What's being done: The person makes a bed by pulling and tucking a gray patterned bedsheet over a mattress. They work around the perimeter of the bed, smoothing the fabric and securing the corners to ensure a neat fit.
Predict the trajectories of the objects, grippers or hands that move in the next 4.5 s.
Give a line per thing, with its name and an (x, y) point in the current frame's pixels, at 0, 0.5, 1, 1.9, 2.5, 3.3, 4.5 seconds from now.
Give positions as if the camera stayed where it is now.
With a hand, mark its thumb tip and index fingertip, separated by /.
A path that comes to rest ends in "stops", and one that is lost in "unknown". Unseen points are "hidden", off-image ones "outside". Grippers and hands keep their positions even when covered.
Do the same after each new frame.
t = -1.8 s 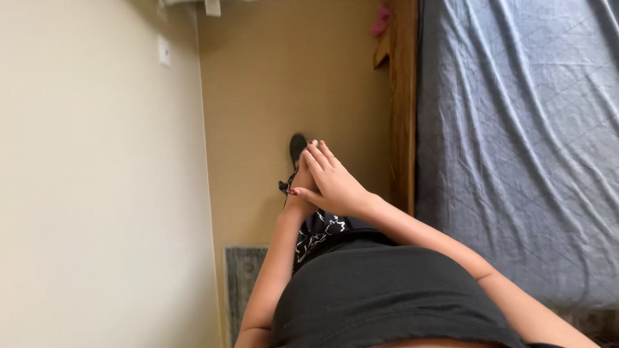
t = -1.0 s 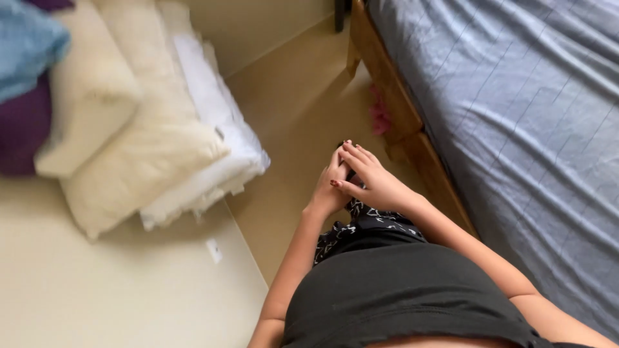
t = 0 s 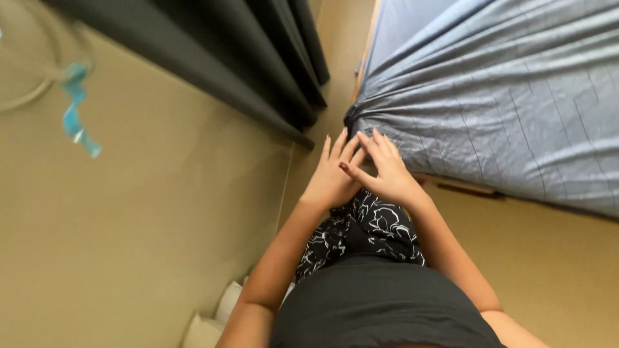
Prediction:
left hand: (364, 174)/(367, 142) (401, 92)/(423, 59) (428, 46)/outside outside outside (279, 43)/(277, 28) outside
right hand: (349, 170)/(362, 134) (386, 73)/(412, 42) outside outside outside outside outside

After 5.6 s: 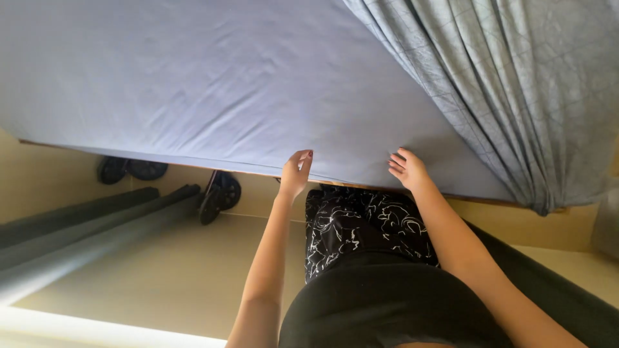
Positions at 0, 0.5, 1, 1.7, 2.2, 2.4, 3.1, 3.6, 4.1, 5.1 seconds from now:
gray patterned bedsheet: (513, 77) (513, 77) (513, 77) (477, 29) (391, 46) (386, 43) (386, 61) (376, 61) (363, 55) (355, 62)
left hand: (312, 157)/(312, 153) (350, 125)/(345, 119) (366, 72)/(356, 71) outside/(362, 16) (287, 98)/(289, 96) (280, 102)/(282, 100) (288, 88)/(305, 90) (277, 105)/(283, 115) (225, 94)/(241, 107) (271, 146)/(275, 156)
right hand: (401, 150)/(398, 150) (395, 139)/(398, 150) (381, 143)/(402, 157) (385, 150)/(396, 154) (400, 157)/(394, 150) (412, 164)/(405, 147) (457, 181)/(431, 170) (450, 177)/(437, 170) (389, 174)/(380, 176) (415, 192)/(422, 196)

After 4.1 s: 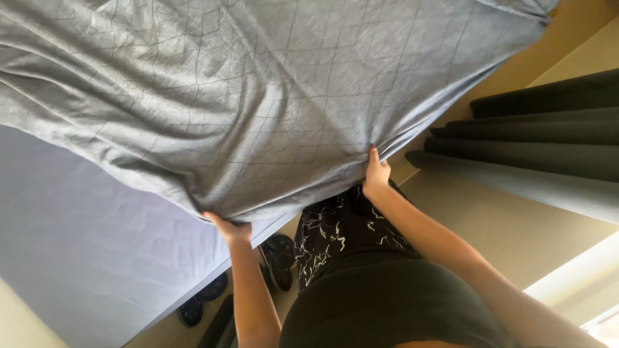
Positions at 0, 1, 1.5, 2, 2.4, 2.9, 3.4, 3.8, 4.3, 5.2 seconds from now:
gray patterned bedsheet: (271, 92) (271, 96) (282, 102) (302, 92) (311, 74) (306, 91) (284, 77) (261, 102) (235, 132) (233, 128)
left hand: (207, 211)/(227, 205) (274, 209)/(284, 212) (261, 234)/(270, 239) (268, 227)/(270, 230) (277, 219)/(274, 221) (278, 210)/(282, 216) (232, 201)/(241, 185) (122, 225)/(159, 189) (182, 265)/(206, 235) (174, 254)/(187, 236)
right hand: (376, 148)/(372, 153) (410, 139)/(419, 136) (385, 151)/(402, 157) (382, 152)/(417, 126) (302, 193)/(292, 184) (303, 220)/(291, 203) (304, 219)/(304, 204) (311, 216)/(324, 202) (241, 254)/(218, 232) (255, 256)/(257, 254)

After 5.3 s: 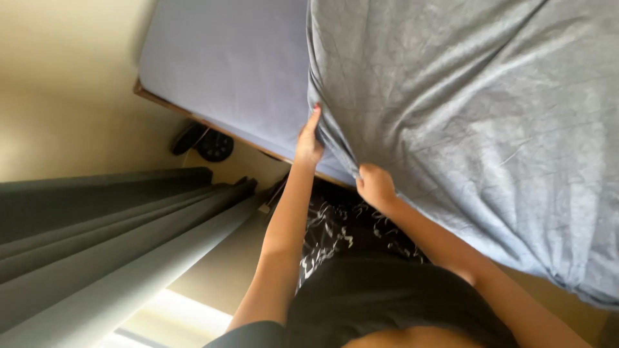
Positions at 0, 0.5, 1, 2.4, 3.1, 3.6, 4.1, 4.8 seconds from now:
gray patterned bedsheet: (464, 116) (423, 116) (436, 104) (446, 87) (421, 69) (383, 87) (330, 53) (333, 76)
left hand: (315, 110)/(325, 107) (273, 149)/(287, 155) (300, 137)/(304, 141) (320, 132)/(325, 129) (315, 67)/(323, 75) (255, 133)/(263, 139) (247, 133)/(260, 133) (212, 22)/(232, 39)
right hand: (359, 178)/(363, 178) (329, 188)/(341, 152) (321, 167)/(320, 156) (332, 160)/(334, 124) (325, 140)/(314, 126) (322, 97)/(319, 84) (223, 90)/(243, 89) (195, 147)/(206, 127)

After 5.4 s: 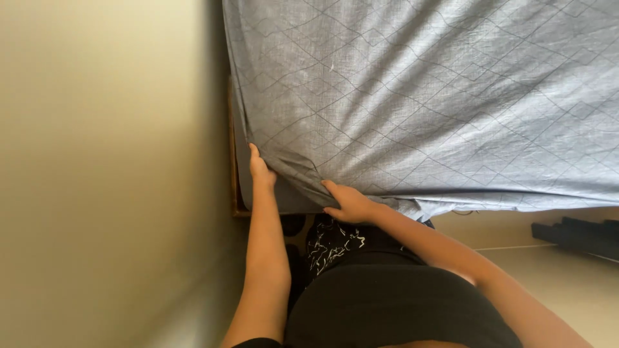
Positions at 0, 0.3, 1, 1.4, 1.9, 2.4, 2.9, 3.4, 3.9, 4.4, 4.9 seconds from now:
gray patterned bedsheet: (421, 102) (422, 97) (404, 98) (389, 118) (365, 127) (379, 132) (383, 144) (421, 151) (439, 152) (453, 128) (450, 140)
left hand: (247, 142)/(258, 138) (265, 148)/(279, 140) (225, 193)/(229, 184) (263, 194)/(266, 191) (243, 187)/(250, 177) (242, 178)/(267, 167) (252, 185)/(267, 169) (302, 178)/(308, 175) (306, 178)/(320, 171) (319, 177)/(331, 168) (331, 191)/(342, 184)
right hand: (325, 211)/(321, 182) (323, 212)/(319, 181) (338, 218)/(331, 190) (329, 215)/(325, 183) (293, 220)/(296, 205) (335, 177)/(332, 162) (322, 186)/(317, 178) (409, 116)/(415, 107) (429, 135)/(436, 120) (383, 198)/(380, 195) (372, 241)/(367, 232)

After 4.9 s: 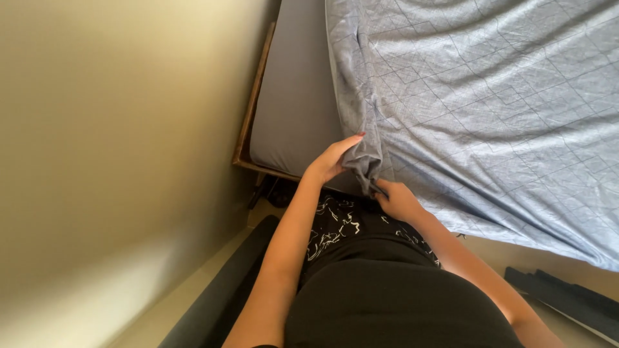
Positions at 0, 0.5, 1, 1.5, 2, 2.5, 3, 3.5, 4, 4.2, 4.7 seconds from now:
gray patterned bedsheet: (479, 116) (474, 92) (440, 120) (467, 122) (466, 119) (463, 108) (444, 95) (404, 86) (340, 78) (323, 77) (327, 84)
left hand: (355, 133)/(365, 135) (351, 156)/(351, 153) (330, 169)/(336, 162) (350, 161)/(355, 153) (333, 132)/(348, 129) (309, 111)/(340, 104) (308, 67)/(328, 73) (270, 119)/(283, 119) (257, 144)/(269, 147) (239, 149)/(258, 148) (246, 150)/(255, 152)
right hand: (375, 193)/(373, 185) (377, 193)/(372, 172) (373, 137)/(381, 113) (361, 146)/(366, 138) (389, 154)/(390, 133) (363, 159)/(347, 137) (356, 161)/(339, 139) (327, 84)/(315, 70) (273, 118)/(263, 103) (260, 118)/(257, 109) (242, 113)/(234, 111)

